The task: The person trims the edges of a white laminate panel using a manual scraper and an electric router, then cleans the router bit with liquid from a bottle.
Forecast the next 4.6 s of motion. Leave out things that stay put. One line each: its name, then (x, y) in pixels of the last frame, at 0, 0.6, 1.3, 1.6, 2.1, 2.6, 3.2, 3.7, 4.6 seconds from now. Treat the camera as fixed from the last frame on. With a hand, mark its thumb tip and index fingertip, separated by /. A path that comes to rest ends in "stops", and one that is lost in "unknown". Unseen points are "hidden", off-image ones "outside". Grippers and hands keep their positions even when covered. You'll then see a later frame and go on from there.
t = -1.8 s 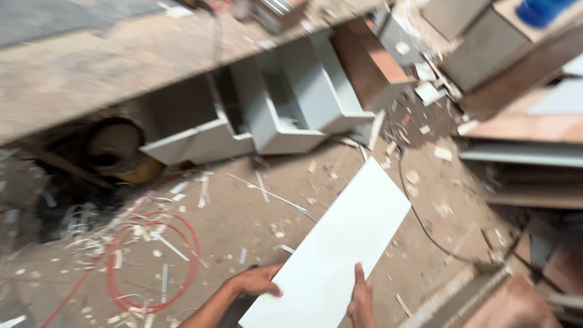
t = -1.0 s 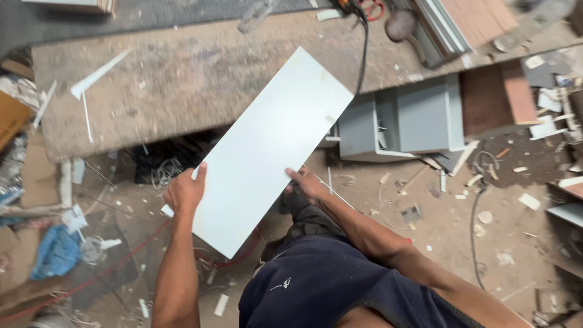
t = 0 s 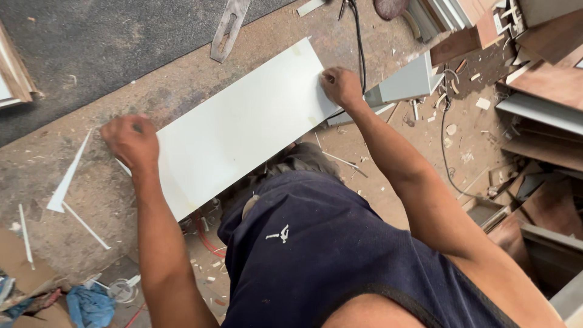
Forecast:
white laminate panel: (239, 126) (232, 125) (236, 127) (237, 126) (235, 120) (239, 128) (230, 119) (225, 115) (217, 132)
slotted metal scraper blade: (230, 27) (230, 27) (230, 27) (230, 27) (230, 27) (230, 27) (230, 27) (230, 27) (216, 39)
left hand: (144, 117)/(144, 122) (234, 103)/(225, 96) (235, 92)/(222, 82) (240, 88)/(225, 87) (254, 79)/(232, 85) (254, 88)/(229, 97) (253, 79)/(228, 85) (246, 73)/(225, 76) (228, 76)/(218, 70)
right hand: (322, 79)/(325, 73) (317, 83)/(317, 70) (315, 79)/(319, 76) (328, 63)/(330, 68) (321, 76)/(325, 77) (315, 77)/(315, 82) (340, 60)/(336, 62) (305, 81)/(314, 67) (301, 61)/(295, 56)

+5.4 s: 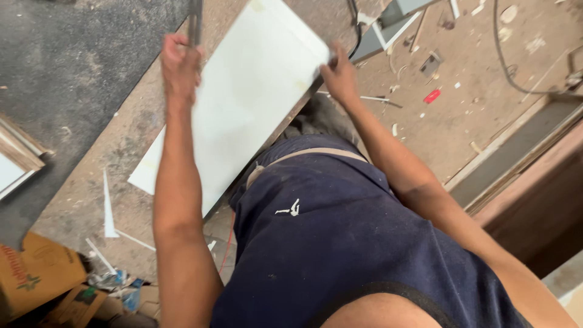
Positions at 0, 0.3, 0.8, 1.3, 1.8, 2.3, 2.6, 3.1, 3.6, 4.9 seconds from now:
white laminate panel: (230, 102) (165, 129) stops
slotted metal scraper blade: (195, 23) (247, 72) (281, 83) (285, 83) (333, 100) (212, 61) (216, 63) (210, 66) (199, 59) (196, 25)
left hand: (203, 51)/(190, 45) (242, 93)/(228, 71) (273, 100)/(286, 75) (275, 99)/(291, 81) (320, 117)/(340, 95) (226, 72)/(198, 52) (232, 78)/(202, 54) (228, 78)/(195, 57) (219, 72)/(182, 52) (220, 28)/(191, 30)
right hand: (324, 67)/(330, 48) (285, 106)/(281, 93) (228, 143)/(216, 116) (225, 148)/(211, 122) (222, 150)/(205, 122) (288, 96)/(277, 84) (285, 79)/(275, 73) (294, 98)/(290, 94) (277, 45)/(268, 25) (272, 94)/(251, 91)

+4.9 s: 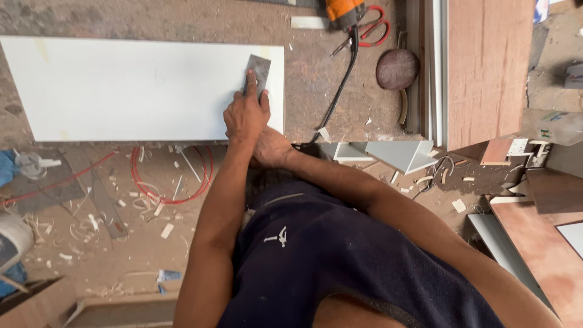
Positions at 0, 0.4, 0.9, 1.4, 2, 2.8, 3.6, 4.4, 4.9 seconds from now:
slotted metal scraper blade: (255, 78) (206, 57) (204, 178) (155, 210) outside outside outside outside outside
left hand: (265, 93)/(249, 70) (262, 63)/(235, 38) (256, 150)/(243, 128) (253, 150)/(238, 128) (188, 175)/(165, 158) (70, 136)/(49, 123) (98, 145)/(84, 142) (166, 152)/(146, 134) (169, 157)/(150, 136)
right hand: (245, 157)/(236, 137) (255, 167)/(242, 143) (286, 109)/(283, 88) (282, 103)/(276, 90) (190, 124)/(186, 121) (136, 186)/(112, 157) (127, 132)/(129, 118) (96, 160)/(79, 159) (84, 161)/(70, 167)

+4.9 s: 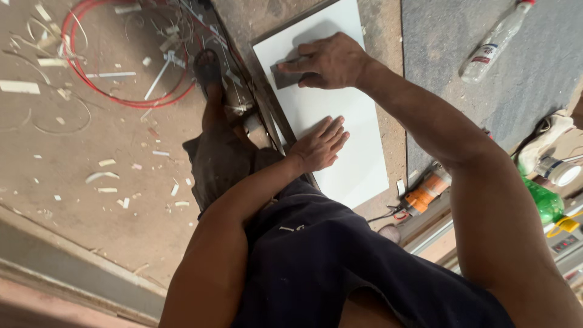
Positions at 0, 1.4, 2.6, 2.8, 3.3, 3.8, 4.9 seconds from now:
white laminate panel: (326, 108) (291, 83) (351, 110) (357, 119) (406, 119) (409, 105) (405, 127)
slotted metal scraper blade: (293, 72) (413, 148) (452, 173) stops
small piece of masking tape: hidden hidden hidden hidden (416, 215) (421, 198) hidden
left hand: (338, 158)/(347, 132) (217, 41)/(209, 52) (324, 43)/(321, 38) (335, 51)/(336, 49) (433, 30)/(435, 28) (384, 59)/(368, 62) (402, 194)/(415, 177)
right hand: (301, 86)/(280, 65) (408, 150)/(430, 150) (343, 212)/(336, 207) (350, 218)/(345, 213) (409, 221)/(416, 215) (431, 223)/(426, 218) (411, 226)/(417, 222)

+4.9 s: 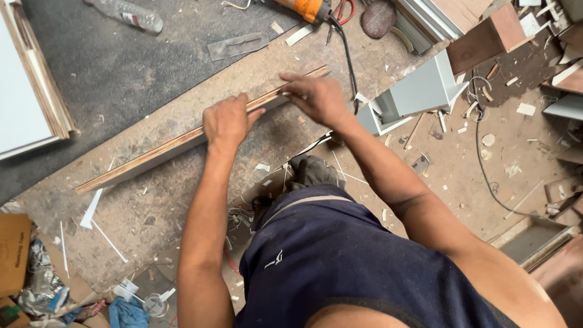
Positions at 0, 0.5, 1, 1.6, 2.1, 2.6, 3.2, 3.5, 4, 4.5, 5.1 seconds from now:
white laminate panel: (208, 135) (209, 130) (210, 121) (255, 190) (241, 208) (235, 204) (227, 210) (231, 203) (229, 206) (230, 210) (229, 213)
small piece of masking tape: hidden (285, 97) (303, 114) (327, 135) (339, 92) (293, 83) (276, 80) hidden hidden hidden hidden
left hand: (264, 113)/(242, 107) (259, 111)/(229, 111) (230, 100)/(197, 109) (218, 157)/(215, 183) (210, 162)/(199, 188) (205, 163)/(200, 191) (211, 168)/(201, 204) (209, 168)/(200, 203) (207, 170)/(198, 203) (210, 175)/(203, 208) (211, 172)/(202, 206)
right hand: (289, 97)/(284, 87) (296, 115)/(291, 109) (328, 118)/(326, 123) (326, 141)/(318, 142) (345, 94)/(346, 105) (296, 100)/(289, 90) (291, 102)/(283, 86) (304, 72)/(319, 79) (290, 105)/(275, 99) (296, 107)/(286, 101) (286, 99)/(275, 101)

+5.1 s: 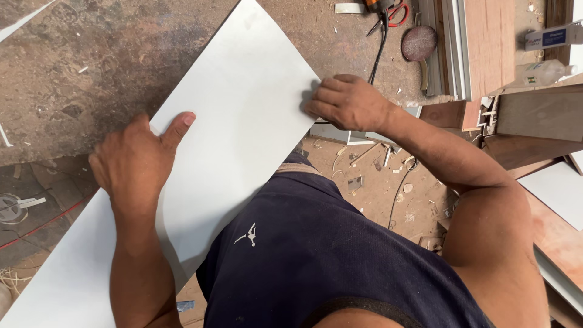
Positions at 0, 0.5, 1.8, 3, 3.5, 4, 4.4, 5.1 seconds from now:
white laminate panel: (180, 178) (149, 150) outside (73, 217) (61, 231) (65, 114) (80, 109) (112, 92)
small piece of masking tape: hidden (385, 117) (295, 65) hidden (276, 123) hidden hidden hidden
left hand: (192, 123)/(150, 149) (95, 132)/(66, 159) outside outside (43, 208)/(45, 194) (29, 182)/(29, 136) (42, 172)/(49, 128) (58, 127)/(71, 100)
right hand: (316, 110)/(306, 102) (372, 130)/(368, 121) (290, 65)/(292, 59) (308, 124)/(294, 120) (281, 157)/(286, 116) (255, 100)/(257, 84) (273, 77)/(262, 75) (265, 84)/(263, 72)

